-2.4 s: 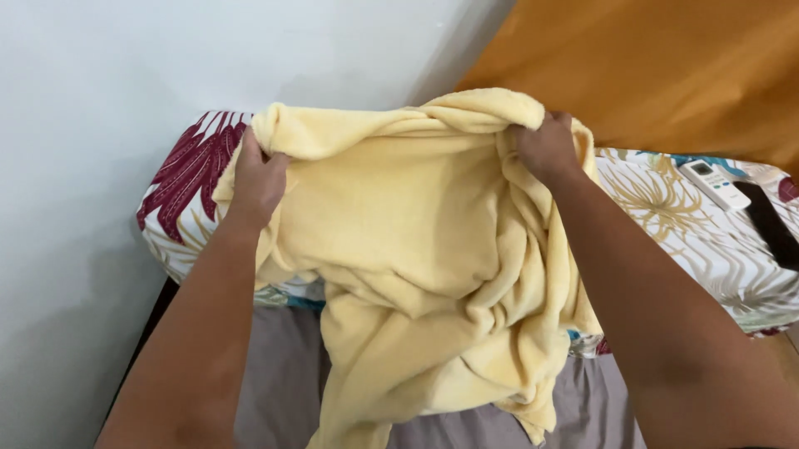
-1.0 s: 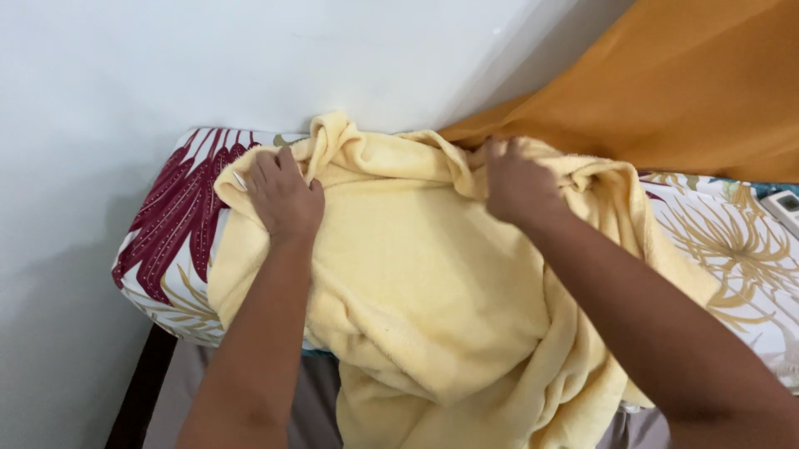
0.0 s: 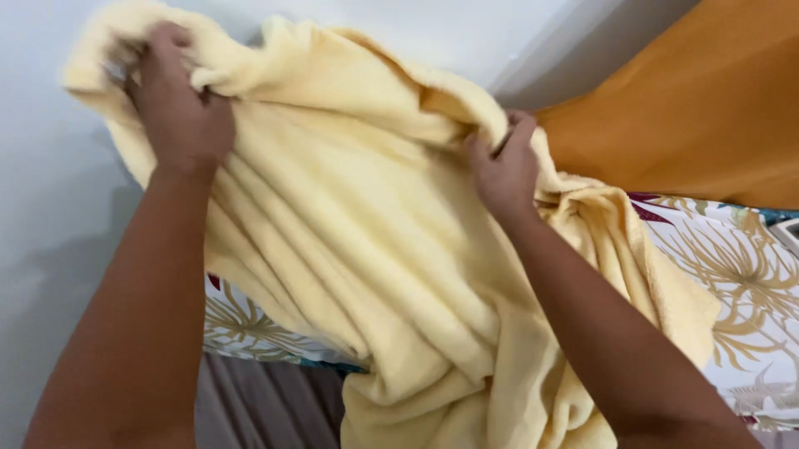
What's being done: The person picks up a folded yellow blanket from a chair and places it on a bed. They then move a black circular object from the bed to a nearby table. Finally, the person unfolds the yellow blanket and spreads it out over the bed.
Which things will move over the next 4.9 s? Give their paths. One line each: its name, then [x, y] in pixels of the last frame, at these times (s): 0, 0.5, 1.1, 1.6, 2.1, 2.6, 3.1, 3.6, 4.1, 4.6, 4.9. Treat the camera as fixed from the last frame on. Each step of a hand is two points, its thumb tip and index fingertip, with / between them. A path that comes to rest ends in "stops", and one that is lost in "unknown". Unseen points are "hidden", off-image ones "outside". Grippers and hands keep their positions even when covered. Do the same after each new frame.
yellow fleece blanket: [406, 231] [437, 303] [436, 321] [441, 321] [447, 316] [441, 322] [433, 320] [437, 317] [433, 311] [430, 323] [427, 329]
left hand: [215, 81]/[185, 36] [315, 203]/[279, 163] [289, 208]/[265, 186] [311, 211]/[298, 186] [319, 217]/[303, 187] [313, 222]/[300, 195] [324, 203]/[301, 191] [324, 202]/[304, 199] [315, 201]/[300, 203] stops
right hand: [478, 136]/[501, 122] [434, 229]/[468, 183] [461, 251]/[482, 233] [481, 245]/[491, 234] [458, 242]/[484, 215] [456, 240]/[474, 212] [451, 247]/[467, 220] [452, 252]/[472, 218] [459, 217]/[470, 200] [458, 214]/[471, 231] [440, 238]/[450, 219]

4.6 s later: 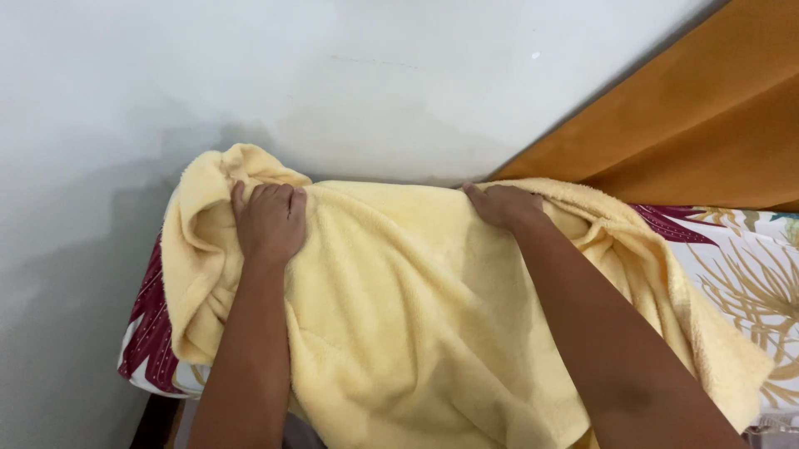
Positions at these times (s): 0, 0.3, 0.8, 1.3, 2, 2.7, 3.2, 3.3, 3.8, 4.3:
yellow fleece blanket: [443, 306] [441, 311] [444, 334] [439, 311] [418, 272] [417, 254] [411, 227] [407, 221] [397, 201] [403, 203]
left hand: [299, 190]/[295, 202] [305, 192]/[297, 198] [295, 216]/[288, 193] [286, 217]/[272, 189] [280, 196]/[262, 168] [266, 191]/[250, 175] [250, 202]/[245, 187] [252, 195]/[246, 181] [231, 175]/[177, 181] [220, 183]/[193, 189]
right hand: [465, 186]/[481, 201] [447, 213]/[457, 191] [318, 280]/[339, 226] [307, 262]/[326, 211] [283, 217]/[307, 173] [287, 207]/[308, 162] [287, 173]/[310, 129] [288, 168]/[312, 127] [303, 155]/[319, 124] [309, 155]/[325, 124]

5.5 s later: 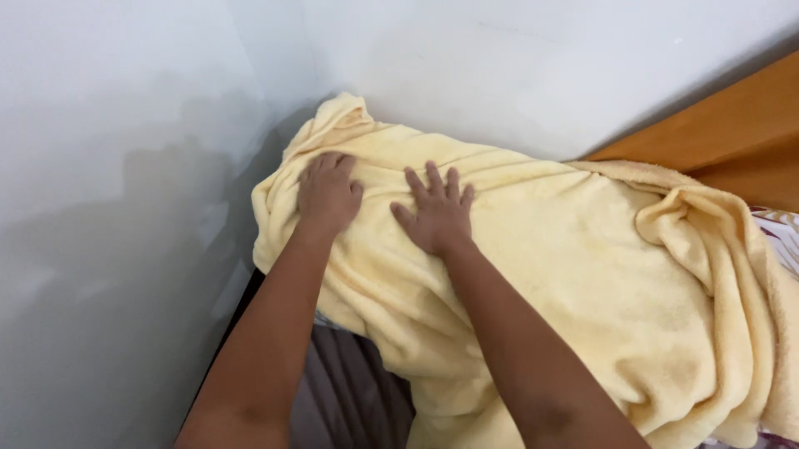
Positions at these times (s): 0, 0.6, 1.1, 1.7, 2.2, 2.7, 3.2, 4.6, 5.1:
yellow fleece blanket: [524, 281] [538, 291] [548, 286] [535, 252] [522, 230] [531, 230] [502, 235] [453, 285] [452, 303]
left hand: [357, 184]/[352, 157] [376, 168]/[340, 120] [369, 170]/[350, 147] [384, 249]/[381, 221] [363, 227]/[349, 223] [374, 216]/[369, 203] [416, 196]/[406, 176] [503, 191]/[492, 150] [507, 192]/[499, 173]
right hand: [391, 209]/[408, 169] [402, 228]/[431, 177] [407, 221]/[436, 173] [410, 193]/[435, 148] [417, 226]/[424, 210] [406, 227]/[416, 226] [436, 225]/[437, 195] [591, 201]/[631, 195] [617, 216]/[638, 207]

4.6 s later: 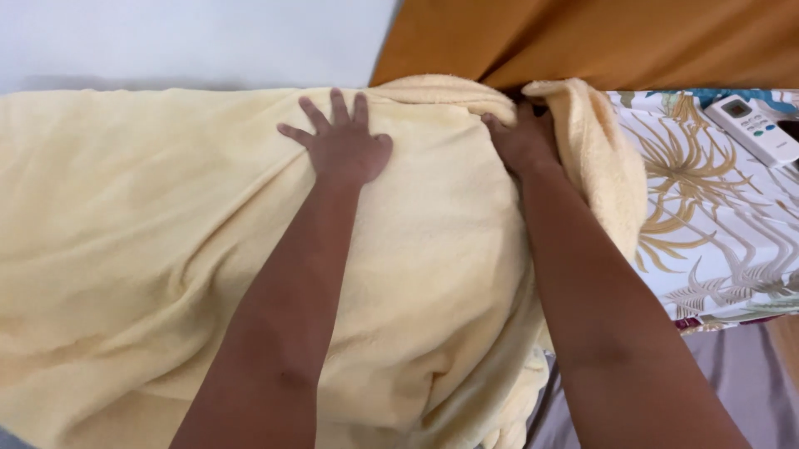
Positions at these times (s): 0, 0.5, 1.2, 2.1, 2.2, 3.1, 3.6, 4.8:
yellow fleece blanket: [368, 256] [373, 274] [372, 266] [359, 220] [348, 214] [342, 187] [343, 196] [320, 163]
left hand: [381, 139]/[357, 94] [386, 138]/[372, 118] [381, 139]/[377, 126] [381, 125]/[371, 78] [368, 115]/[363, 79] [352, 83]/[355, 62] [383, 92]/[368, 37] [421, 59]/[395, 21]
right hand: [482, 118]/[523, 96] [516, 123]/[535, 105] [497, 122]/[510, 100] [461, 105]/[490, 45] [460, 91]/[494, 38] [456, 78]/[491, 25] [455, 85]/[491, 34] [448, 49]/[493, 9]

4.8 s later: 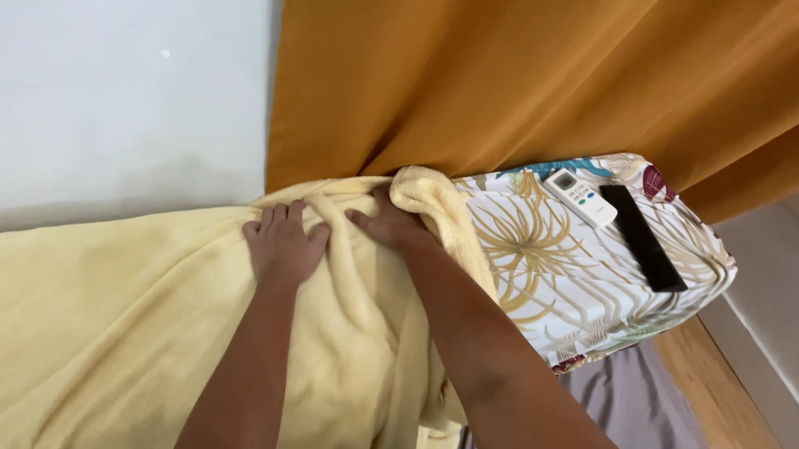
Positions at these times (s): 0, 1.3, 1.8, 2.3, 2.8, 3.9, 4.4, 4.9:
yellow fleece blanket: [250, 324] [245, 325] [250, 329] [258, 324] [262, 338] [262, 338] [224, 359] [256, 353]
white remote control: [581, 197] [556, 184] [540, 193] [575, 198] [562, 187] [184, 317] [141, 348] [106, 437]
long black remote control: [642, 237] [642, 237] [611, 233] [581, 244] [550, 256] [203, 383] [129, 392] outside
left hand: [323, 229]/[300, 205] [464, 263]/[453, 228] [458, 261]/[437, 219] [465, 260]/[445, 217] [441, 243]/[430, 215] [261, 249]/[261, 233] [280, 260]/[237, 216] [388, 296]/[379, 263]
right hand: [345, 217]/[375, 184] [512, 191]/[523, 174] [520, 199]/[557, 184] [547, 211]/[608, 190] [527, 209]/[582, 188] [247, 298]/[254, 242] [371, 240]/[389, 209] [415, 309]/[448, 258]

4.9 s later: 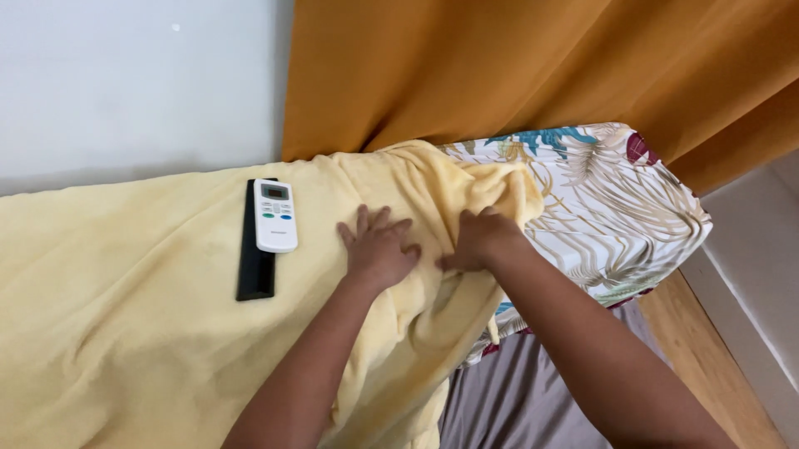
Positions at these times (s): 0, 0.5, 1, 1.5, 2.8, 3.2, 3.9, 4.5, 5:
yellow fleece blanket: [287, 306] [291, 318] [300, 304] [297, 297] [328, 319] [329, 319] [331, 336] [334, 339] [322, 324]
left hand: [415, 253]/[408, 225] [409, 249]/[399, 221] [427, 249]/[403, 207] [364, 218]/[366, 191] [386, 217]/[376, 206] [384, 218]/[363, 200] [362, 249]/[359, 241] [377, 259]/[375, 246] [380, 232]/[369, 205]
right hand: [440, 264]/[472, 223] [499, 232]/[504, 226] [548, 175]/[559, 151] [426, 219]/[427, 192] [421, 193]/[421, 174] [427, 202]/[426, 184] [420, 178]/[431, 147] [383, 211]/[405, 200] [422, 233]/[444, 194]

